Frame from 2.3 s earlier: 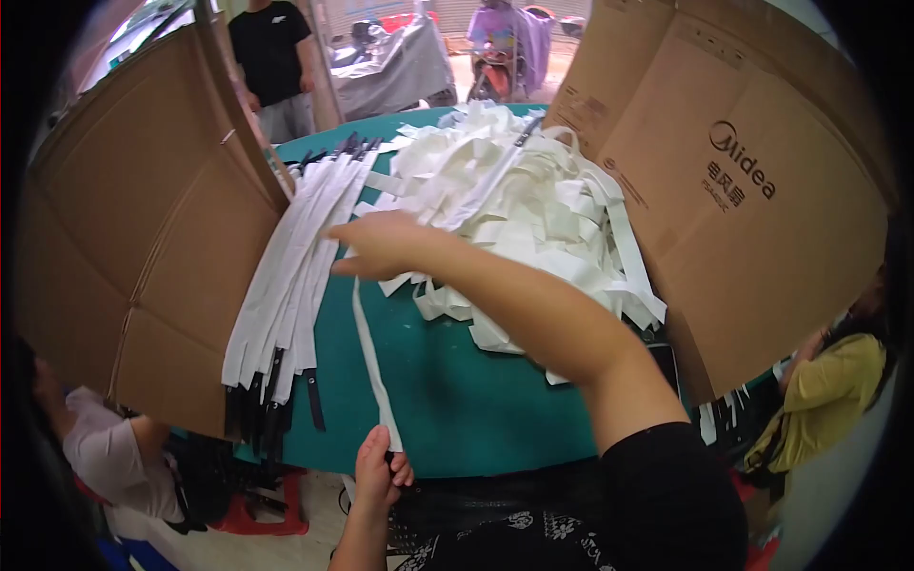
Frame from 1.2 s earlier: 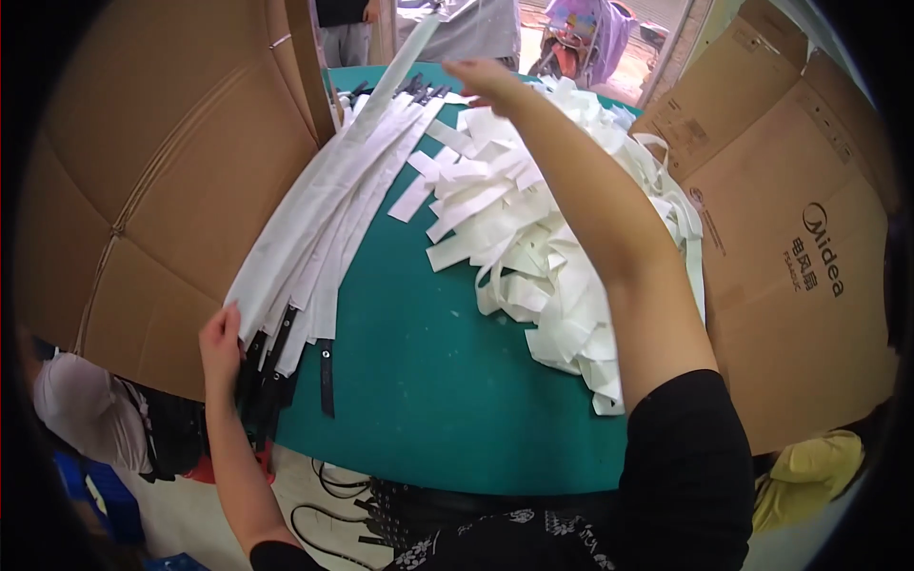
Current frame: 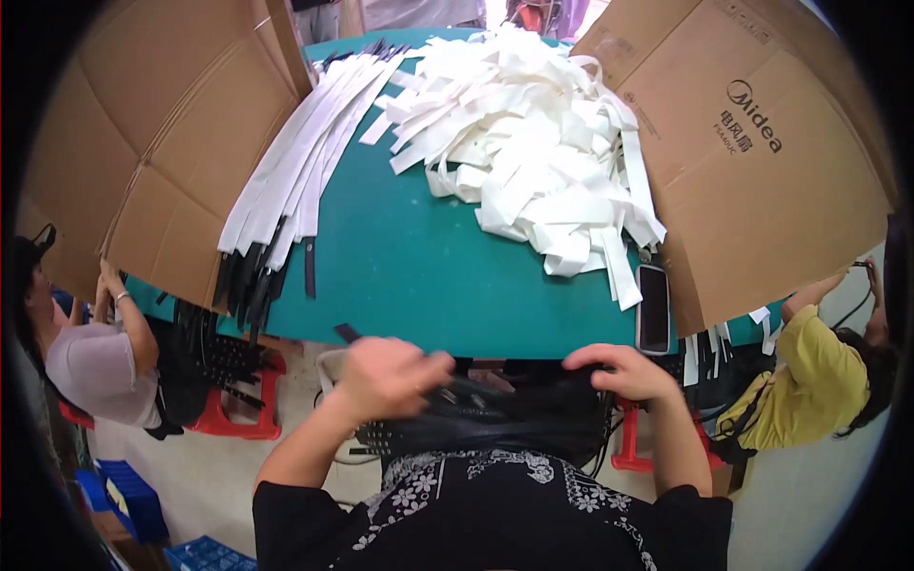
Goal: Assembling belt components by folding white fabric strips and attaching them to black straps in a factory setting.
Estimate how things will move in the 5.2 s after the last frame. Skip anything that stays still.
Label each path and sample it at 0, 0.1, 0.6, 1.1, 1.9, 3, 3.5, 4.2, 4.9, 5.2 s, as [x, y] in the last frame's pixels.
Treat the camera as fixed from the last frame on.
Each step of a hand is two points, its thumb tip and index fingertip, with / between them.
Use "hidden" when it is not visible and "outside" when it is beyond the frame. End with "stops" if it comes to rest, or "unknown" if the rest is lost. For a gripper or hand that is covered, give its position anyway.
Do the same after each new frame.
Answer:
black belt strap: [464, 390] [439, 339] [544, 306] [506, 320] [545, 336] [545, 363] [545, 370] [552, 383] [551, 382] [551, 397]
white fabric sleeve: hidden hidden [415, 156] [460, 180] [519, 215] [514, 235] [516, 220] [530, 222] [533, 230] [546, 251]
left hand: [426, 374]/[440, 368] [499, 406]/[499, 398] [400, 161]/[393, 158] [426, 237]/[417, 242] [523, 289]/[518, 305] [534, 340]/[538, 348] [536, 283]/[552, 284] [547, 284]/[560, 289] [550, 319]/[564, 322] [551, 313]/[568, 319]
right hand: [587, 383]/[573, 364] [535, 347]/[510, 353] [540, 284]/[529, 291] [503, 310]/[495, 315] [542, 344]/[548, 362] [541, 365]/[531, 379] [556, 391]/[545, 405] [559, 401]/[553, 407] [552, 388]/[541, 402] [548, 397]/[537, 406]

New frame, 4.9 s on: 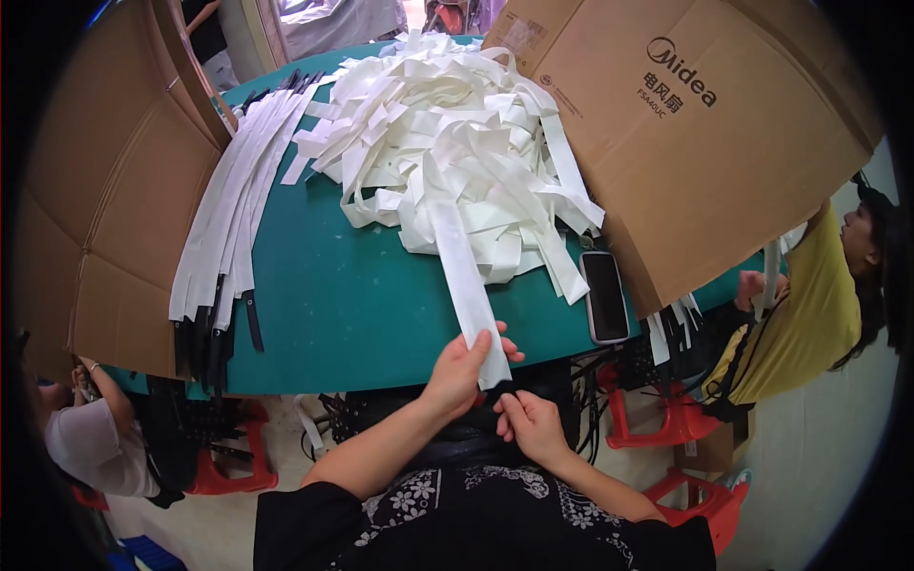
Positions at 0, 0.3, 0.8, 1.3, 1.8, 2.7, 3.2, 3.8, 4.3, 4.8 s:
black belt strap: [503, 391] [507, 406] [494, 405] [486, 411] [444, 404] [419, 360] [406, 335] [426, 355] [437, 315] [434, 321]
white fabric sleeve: [451, 243] [470, 261] [458, 259] [452, 256] [425, 261] [427, 166] [452, 179] [461, 172] [459, 155] [462, 156]
left hand: [485, 331]/[503, 329] [486, 324]/[508, 325] [486, 326]/[498, 318] [480, 329]/[493, 314] [443, 363]/[458, 359] [351, 345]/[373, 364] [429, 274]/[442, 286] [430, 319]/[443, 331] [439, 318]/[453, 335] [433, 330]/[447, 345]
right hand: [505, 398]/[497, 413] [503, 407]/[494, 417] [505, 413]/[496, 428] [487, 427]/[478, 442] [447, 414]/[436, 430] outside [428, 254]/[430, 274] [425, 281]/[432, 291] [423, 256]/[428, 265] [424, 274]/[430, 281]

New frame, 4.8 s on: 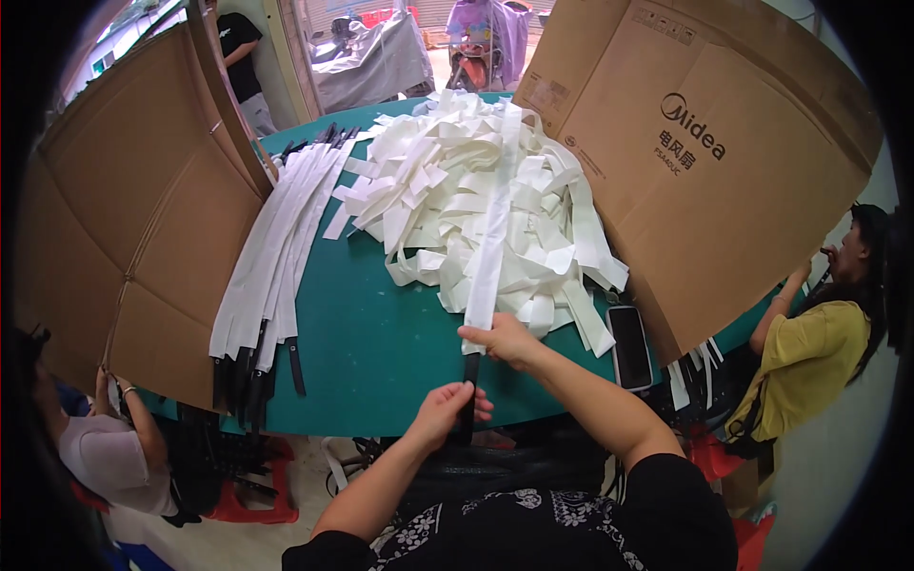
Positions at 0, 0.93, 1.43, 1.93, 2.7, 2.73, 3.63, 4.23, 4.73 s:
black belt strap: [470, 374] [468, 376] [462, 394] [457, 289] [260, 239] [261, 240] hidden hidden hidden
white fabric sleeve: [496, 221] [490, 220] [490, 229] [457, 289] [260, 239] [261, 240] hidden hidden hidden
black belt strap with eyelets: hidden hidden hidden hidden hidden hidden hidden [341, 458] [534, 379]
left hand: [468, 382]/[481, 395] [472, 386]/[484, 396] [467, 402]/[479, 408] [388, 436]/[392, 443] [219, 322]/[226, 331] [219, 321]/[225, 331] [423, 471]/[421, 461] [422, 495]/[438, 475] [430, 400]/[435, 384]
right hand: [461, 331]/[466, 337] [450, 340]/[460, 350] [447, 356]/[456, 363] [464, 255]/[448, 261] [347, 147]/[351, 152] [355, 160]/[360, 165] [468, 450]/[467, 443] [359, 464]/[358, 466] [553, 326]/[549, 331]

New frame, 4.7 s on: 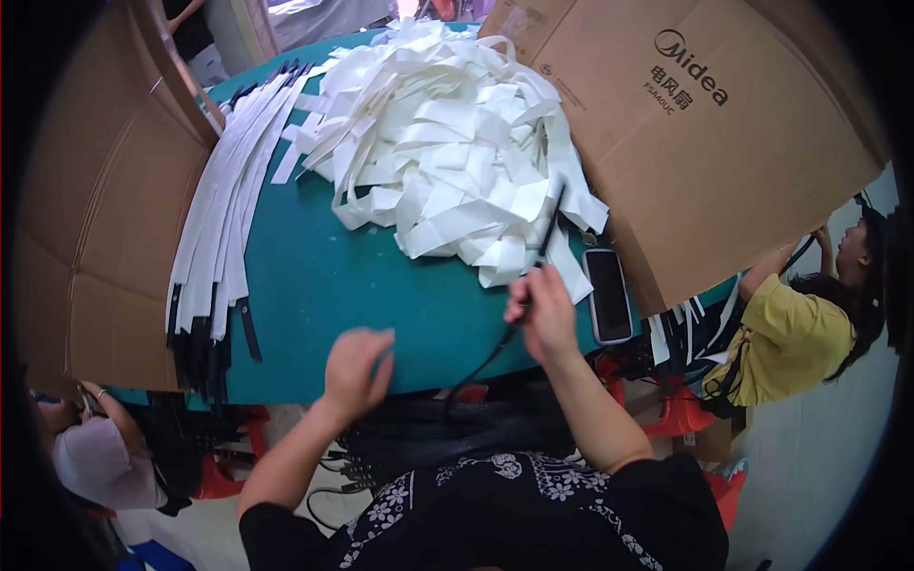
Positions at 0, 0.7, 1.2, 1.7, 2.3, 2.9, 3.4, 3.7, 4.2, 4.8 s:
black belt strap with eyelets: [507, 335] [518, 290] [524, 265] [502, 313] [506, 231] [466, 333] [461, 325] stops
white fabric sleeve: hidden [520, 225] [436, 237] [380, 283] [344, 236] [385, 251] stops
left hand: [392, 360]/[396, 343] [477, 277]/[485, 258] [382, 391]/[379, 388] [392, 306]/[392, 303] [383, 271]/[391, 278] [411, 273]/[420, 279] stops
right hand: [529, 275]/[524, 280] [531, 178]/[525, 197] [488, 116]/[493, 96] [416, 276]/[401, 240] [388, 121]/[402, 124] [473, 349]/[470, 336] [465, 341]/[462, 328] [465, 336]/[462, 324] unknown

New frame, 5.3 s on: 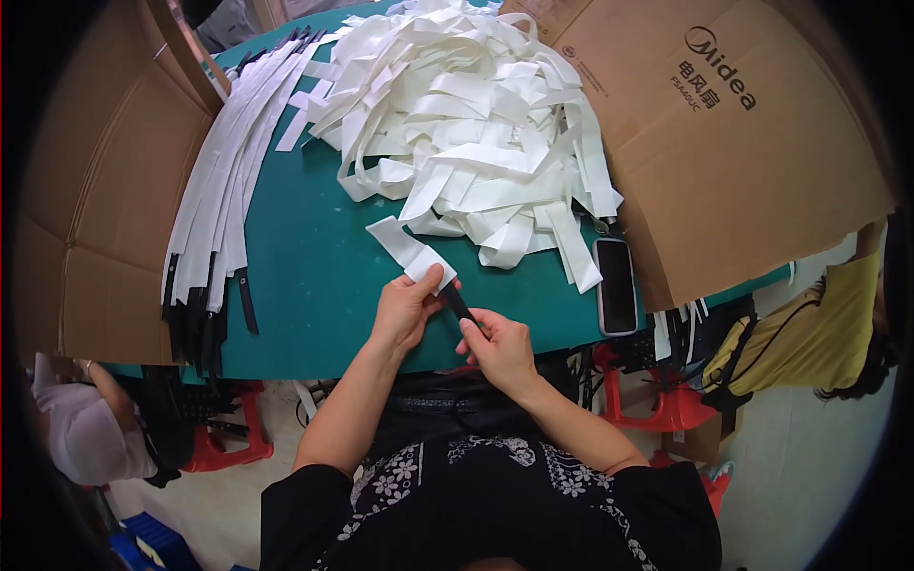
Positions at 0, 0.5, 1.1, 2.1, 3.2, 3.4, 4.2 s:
black belt strap with eyelets: [461, 308] [466, 338] [484, 386] [492, 385] hidden hidden [389, 373]
white fabric sleeve: [396, 238] [401, 245] [434, 263] [454, 267] [494, 246] [481, 198] [486, 168]
left hand: [433, 264]/[440, 268] [445, 294]/[449, 298] [440, 277]/[473, 289] [473, 330]/[494, 341] [404, 364]/[412, 369] [407, 335]/[416, 343] [447, 262]/[462, 270]
right hand: [466, 322]/[460, 316] [473, 356]/[468, 361] [478, 374]/[469, 390] [480, 379]/[465, 393] [607, 74]/[602, 77] [548, 42]/[550, 35] [467, 217]/[479, 244]

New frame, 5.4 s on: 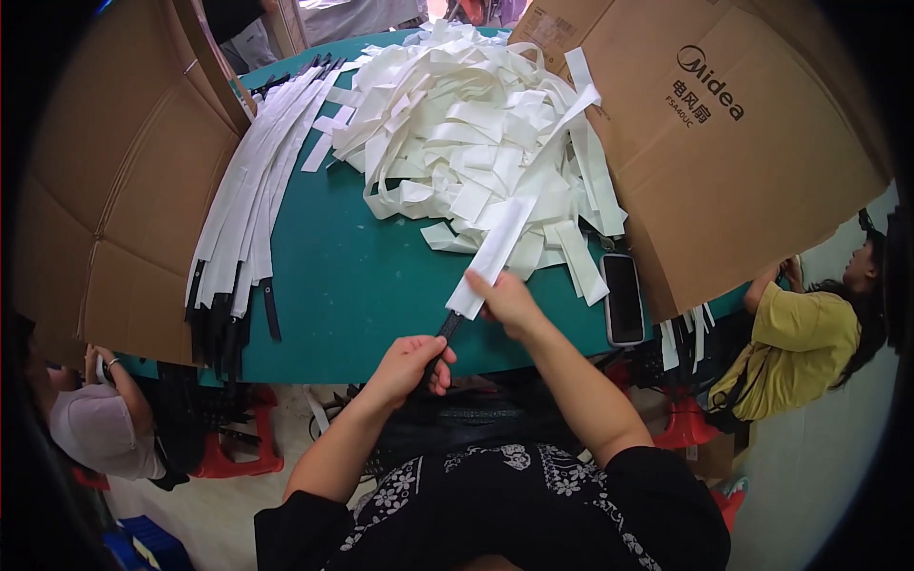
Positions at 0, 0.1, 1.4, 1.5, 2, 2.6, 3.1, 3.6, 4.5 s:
black belt strap with eyelets: [443, 340] [442, 347] [383, 296] [392, 274] [422, 296] [402, 353] [406, 348] [404, 356] [398, 370]
white fabric sleeve: [517, 211] [512, 208] [508, 129] [501, 134] [508, 172] [505, 204] [499, 212] [522, 205] [531, 232]
left hand: [442, 340]/[450, 362] [442, 347]/[451, 369] [402, 197]/[423, 216] [411, 232]/[423, 254] [416, 306]/[425, 326] [401, 364]/[412, 380] [398, 357]/[410, 380] [396, 362]/[404, 381] [395, 377]/[406, 392]
right hand: [467, 275]/[468, 285] [457, 292]/[457, 297] [449, 134]/[458, 145] [445, 149]/[455, 160] [457, 242]/[458, 273] [422, 314]/[424, 333] [419, 321]/[420, 334] [422, 324]/[422, 333] [413, 342]/[417, 353]

